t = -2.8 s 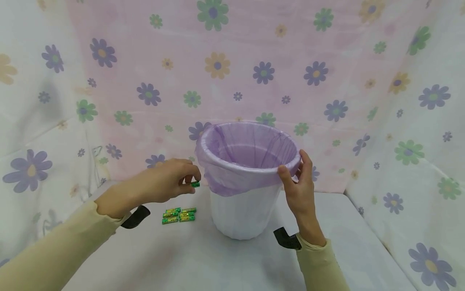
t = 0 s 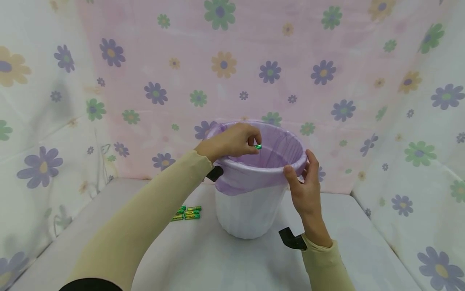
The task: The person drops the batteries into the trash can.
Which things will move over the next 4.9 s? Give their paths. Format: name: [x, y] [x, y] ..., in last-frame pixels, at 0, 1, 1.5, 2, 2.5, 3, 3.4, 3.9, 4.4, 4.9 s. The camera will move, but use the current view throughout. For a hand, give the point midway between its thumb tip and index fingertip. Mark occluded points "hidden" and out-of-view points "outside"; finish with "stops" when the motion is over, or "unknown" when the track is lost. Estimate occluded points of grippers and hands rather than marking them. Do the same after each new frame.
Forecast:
left hand: [254, 149] [248, 146] [230, 150] [209, 157] [205, 180] [207, 203] [203, 211] [196, 216] [192, 217] [194, 219]

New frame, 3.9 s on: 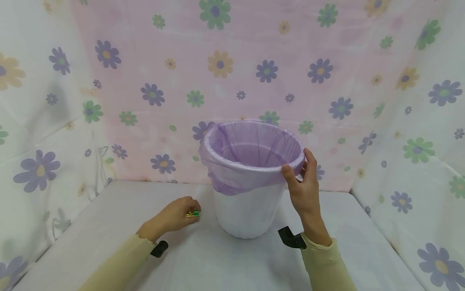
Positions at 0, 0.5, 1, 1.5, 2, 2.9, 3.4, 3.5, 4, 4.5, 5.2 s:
green and gold battery: [192, 215] [193, 216] [194, 218] [198, 221] [198, 221] [196, 219] [198, 213] [199, 211] [208, 191] [225, 163] [245, 142]
left hand: [195, 217] [191, 218] [193, 220] [196, 224] [196, 224] [194, 221] [196, 217] [196, 214] [206, 195] [223, 167] [240, 146]

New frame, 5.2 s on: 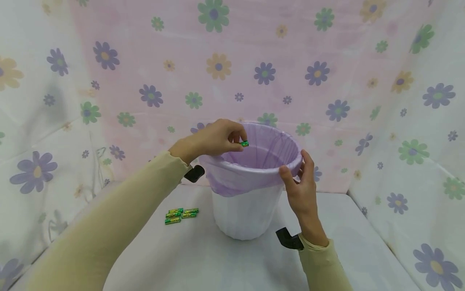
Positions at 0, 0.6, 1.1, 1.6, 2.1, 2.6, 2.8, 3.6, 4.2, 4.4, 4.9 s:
green and gold battery: [243, 144] [250, 145] [253, 146] hidden hidden hidden hidden hidden hidden hidden hidden
left hand: [239, 147] [245, 147] [247, 148] [248, 148] [240, 148] [220, 150] [211, 155] [194, 183] [191, 209] [189, 215] [178, 219]

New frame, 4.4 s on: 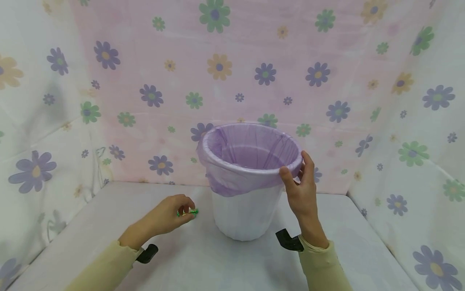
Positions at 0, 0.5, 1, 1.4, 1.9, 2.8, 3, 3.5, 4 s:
green and gold battery: [173, 221] [173, 221] [174, 221] [175, 223] [176, 225] [179, 223] [181, 221] [188, 210] [185, 189]
left hand: [189, 215] [178, 220] [173, 222] [173, 225] [175, 227] [178, 225] [180, 223] [185, 213] [182, 192]

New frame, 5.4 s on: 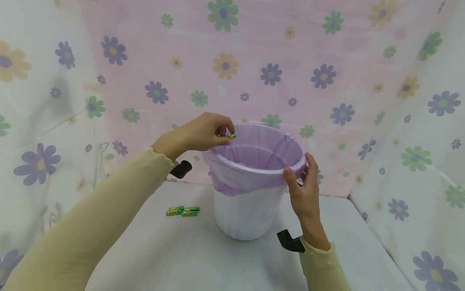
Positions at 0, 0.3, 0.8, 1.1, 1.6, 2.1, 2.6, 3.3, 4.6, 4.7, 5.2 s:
green and gold battery: [230, 137] [242, 139] [255, 145] [257, 147] hidden hidden hidden hidden hidden hidden hidden
left hand: [226, 140] [238, 142] [252, 148] [253, 150] [253, 150] [253, 149] [243, 146] [205, 147] [187, 196] [187, 200] [190, 210]

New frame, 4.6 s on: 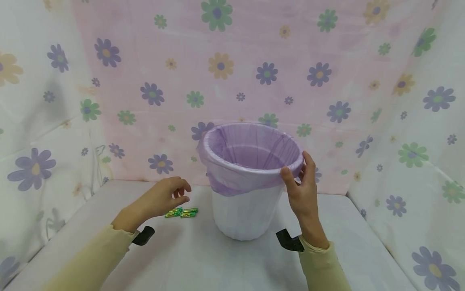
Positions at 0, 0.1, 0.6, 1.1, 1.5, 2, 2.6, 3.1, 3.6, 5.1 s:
green and gold battery: [188, 215] [188, 215] [188, 215] [188, 215] [191, 214] [192, 217] [192, 219] [190, 221] [192, 220] [198, 153]
left hand: [184, 198] [185, 201] [188, 212] [188, 216] [188, 216] [189, 219] [189, 220] [188, 223] [189, 221] [195, 156]

